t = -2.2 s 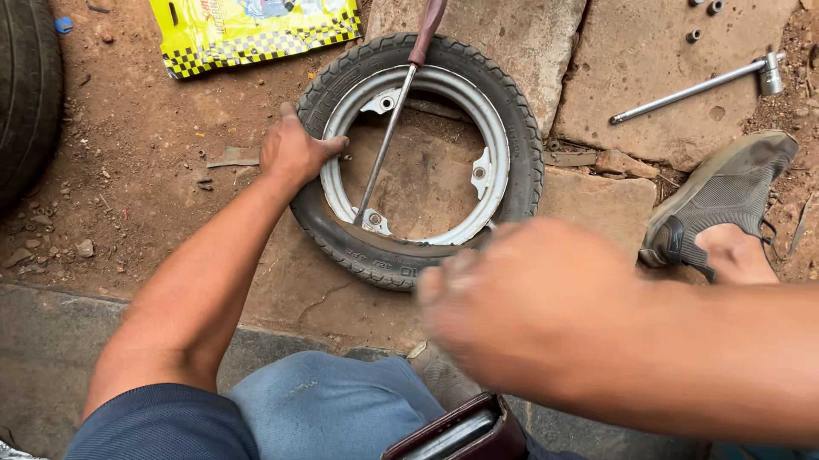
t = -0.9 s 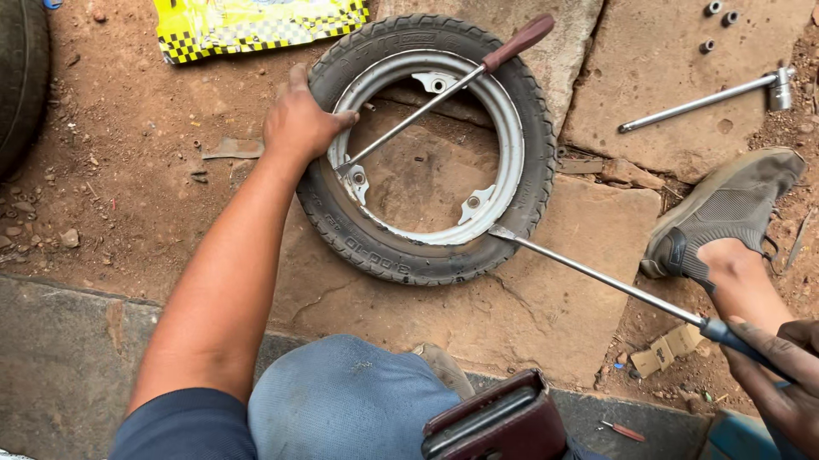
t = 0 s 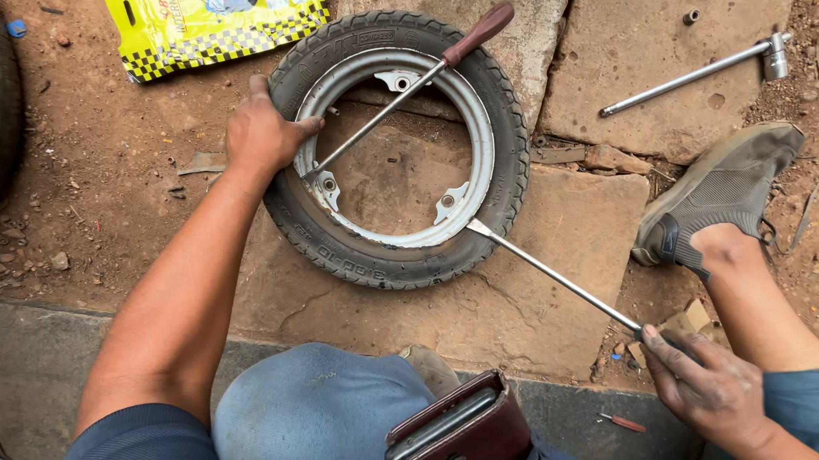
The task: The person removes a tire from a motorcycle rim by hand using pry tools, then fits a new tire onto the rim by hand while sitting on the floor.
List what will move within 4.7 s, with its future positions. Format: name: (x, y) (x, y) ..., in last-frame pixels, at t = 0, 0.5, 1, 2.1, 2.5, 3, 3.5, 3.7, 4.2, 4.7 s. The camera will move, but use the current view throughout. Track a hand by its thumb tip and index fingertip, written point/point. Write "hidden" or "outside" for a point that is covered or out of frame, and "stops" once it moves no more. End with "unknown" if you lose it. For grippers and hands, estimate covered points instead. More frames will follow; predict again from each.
small black tire on silver rim: (397, 149) (391, 146) (393, 142) (422, 195) (444, 212) (444, 212) (444, 212) (444, 212) (424, 180) (423, 175)
pry tool with maroon handle: (409, 92) (409, 92) (409, 92) (475, 204) (515, 332) outside hidden hidden hidden hidden
pry tool with blue handle: (591, 299) (590, 294) (604, 264) (556, 287) (578, 259) (577, 271) (580, 295) (594, 323) (562, 335) (514, 346)
left hand: (319, 126)/(265, 89) (317, 118)/(263, 80) (320, 119)/(266, 77) (460, 144)/(455, 102) (492, 223)/(449, 211) outside (343, 451)/(331, 447) (334, 289)/(273, 276) (361, 213)/(280, 199) (362, 211)/(284, 194)
right hand: (646, 355)/(644, 331) (662, 363)/(651, 320) (674, 308)/(676, 290) (619, 309)/(652, 321) (666, 295)/(679, 282) (624, 309)/(633, 307) (633, 340)/(632, 319) (660, 374)/(662, 341) (614, 392)/(610, 367) (529, 328)/(580, 332)

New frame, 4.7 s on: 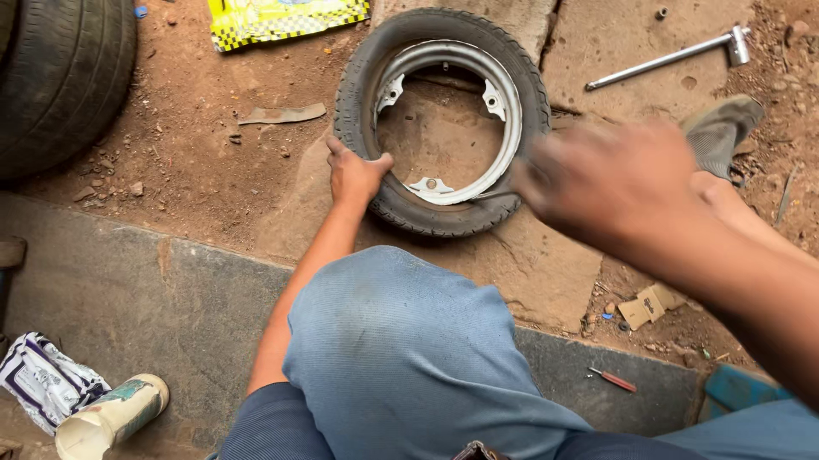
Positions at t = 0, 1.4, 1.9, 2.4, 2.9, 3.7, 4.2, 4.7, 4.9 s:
small black tire on silver rim: (443, 123) (475, 140) (471, 138) (466, 134) (472, 137) (472, 145) (465, 138) (467, 135) (488, 135)
pry tool with blue handle: (509, 192) (593, 283) (568, 286) (525, 180) (593, 186) (572, 286) (488, 180) (531, 115) (592, 184)
left hand: (388, 157)/(326, 139) (413, 167)/(352, 132) (412, 168)/(351, 132) (411, 165)/(349, 131) (415, 170)/(350, 136) (414, 172)/(351, 139) (412, 168)/(351, 140) (416, 166)/(354, 131) (422, 148)/(378, 82)
right hand: (520, 161)/(565, 180) (659, 342)/(647, 304) (621, 343)/(608, 315) (535, 129)/(600, 145) (654, 151)/(673, 146) (609, 339)/(610, 310) (413, 92)/(466, 92) (517, 10)/(559, 21) (628, 153)/(658, 168)

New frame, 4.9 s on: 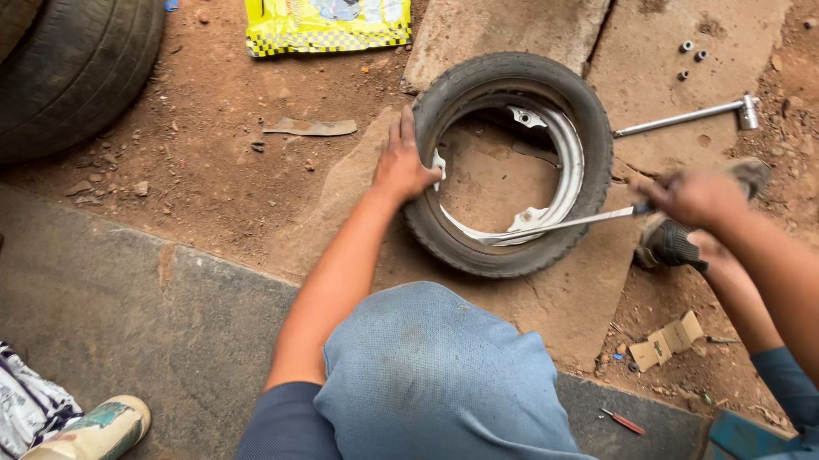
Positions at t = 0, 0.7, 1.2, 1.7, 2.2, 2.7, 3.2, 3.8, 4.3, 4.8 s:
small black tire on silver rim: (507, 165) (502, 160) (497, 158) (495, 165) (491, 149) (505, 160) (498, 153) (495, 159) (487, 158) (485, 152)
pry tool with blue handle: (599, 217) (625, 317) (604, 320) (613, 266) (618, 267) (572, 154) (579, 281) (644, 318) (633, 320) (599, 312)
left hand: (440, 172)/(401, 104) (434, 179)/(379, 138) (429, 182)/(372, 138) (431, 184)/(374, 139) (426, 171)/(373, 128) (436, 179)/(385, 126) (423, 146)/(396, 76) (423, 167)/(371, 131) (413, 165)/(364, 130) (410, 163)/(358, 130)
right hand: (637, 191)/(662, 206) (680, 380)/(687, 349) (644, 375)/(643, 353) (653, 276)/(637, 272) (624, 273)/(645, 271) (582, 59)/(602, 79) (647, 310)/(652, 326) (684, 366)/(688, 344) (673, 368)/(676, 349) (631, 358)/(632, 340)

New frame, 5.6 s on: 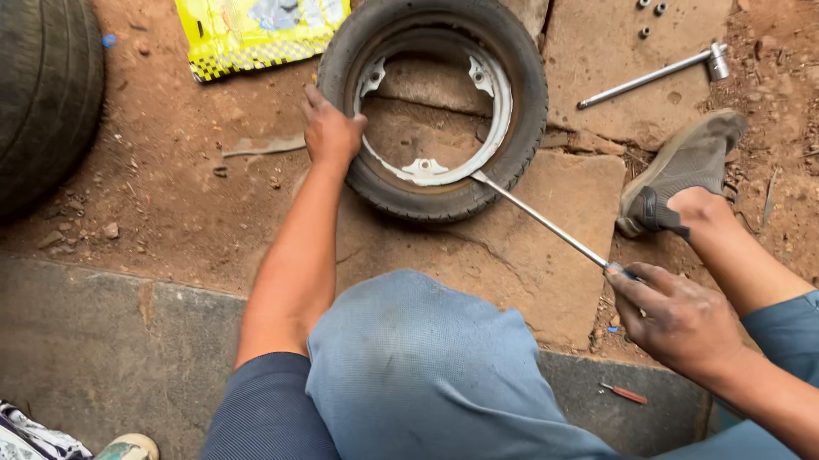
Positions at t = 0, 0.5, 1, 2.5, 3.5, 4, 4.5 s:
small black tire on silver rim: (433, 106) (424, 104) (431, 107) (440, 153) (487, 181) (492, 199) (495, 193)
pry tool with blue handle: (569, 240) (541, 139) (521, 71) (649, 78) stops
left hand: (359, 121)/(303, 90) (356, 117)/(294, 84) (358, 126)/(297, 80) (478, 213)/(458, 202) (381, 189)/(379, 188) (239, 195)/(239, 197) unknown

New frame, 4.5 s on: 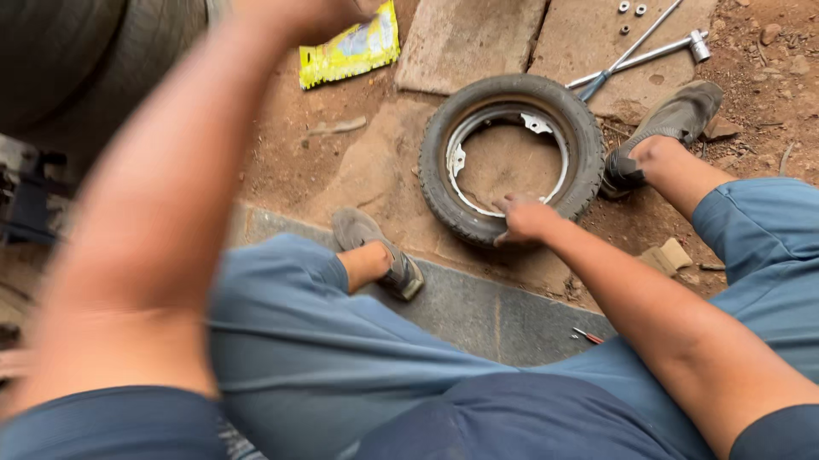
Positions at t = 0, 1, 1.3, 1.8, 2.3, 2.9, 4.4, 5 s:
small black tire on silver rim: (511, 161) (517, 155) (512, 145) (507, 156) (501, 152) (503, 146) (517, 157) (519, 146)
right hand: (502, 247)/(498, 203) (581, 213)/(564, 189) (532, 148)/(524, 125) (521, 194)/(507, 180) (523, 228)/(520, 215) (510, 232)/(519, 216) (508, 202)/(509, 205) (463, 219)/(467, 197)

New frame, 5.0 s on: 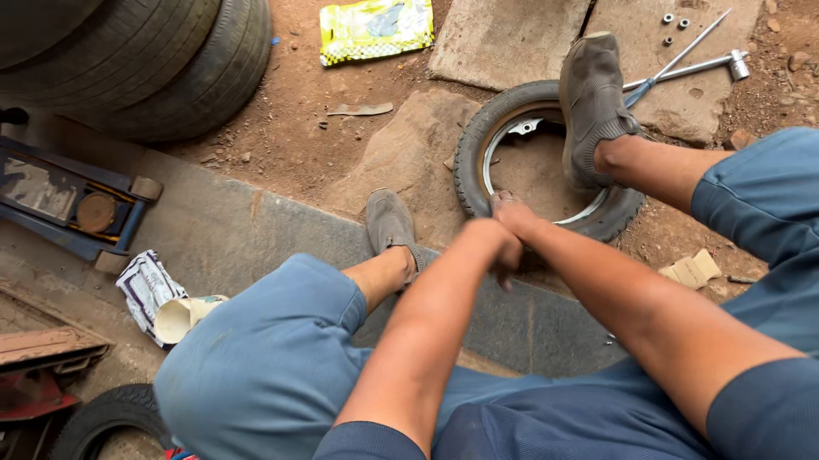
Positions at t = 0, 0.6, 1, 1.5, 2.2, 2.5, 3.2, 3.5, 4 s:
small black tire on silver rim: (548, 169) (558, 190) (553, 200) (544, 202) (544, 202) (543, 208) (538, 208) (542, 209) (546, 201)
left hand: (508, 289)/(498, 277) (521, 239)/(524, 221) (510, 259)/(515, 241) (522, 263)/(520, 259) (520, 273)/(522, 272) (526, 271)/(522, 276) (525, 270)/(518, 274) (519, 267)/(512, 271) (518, 267)/(515, 266)
right hand: (485, 237)/(489, 215) (570, 240)/(566, 237) (542, 227)/(538, 215) (553, 299)/(552, 271) (554, 284)/(544, 267) (540, 276)/(535, 269) (536, 267)/(544, 269) (528, 263)/(537, 264) (524, 250)/(536, 253)

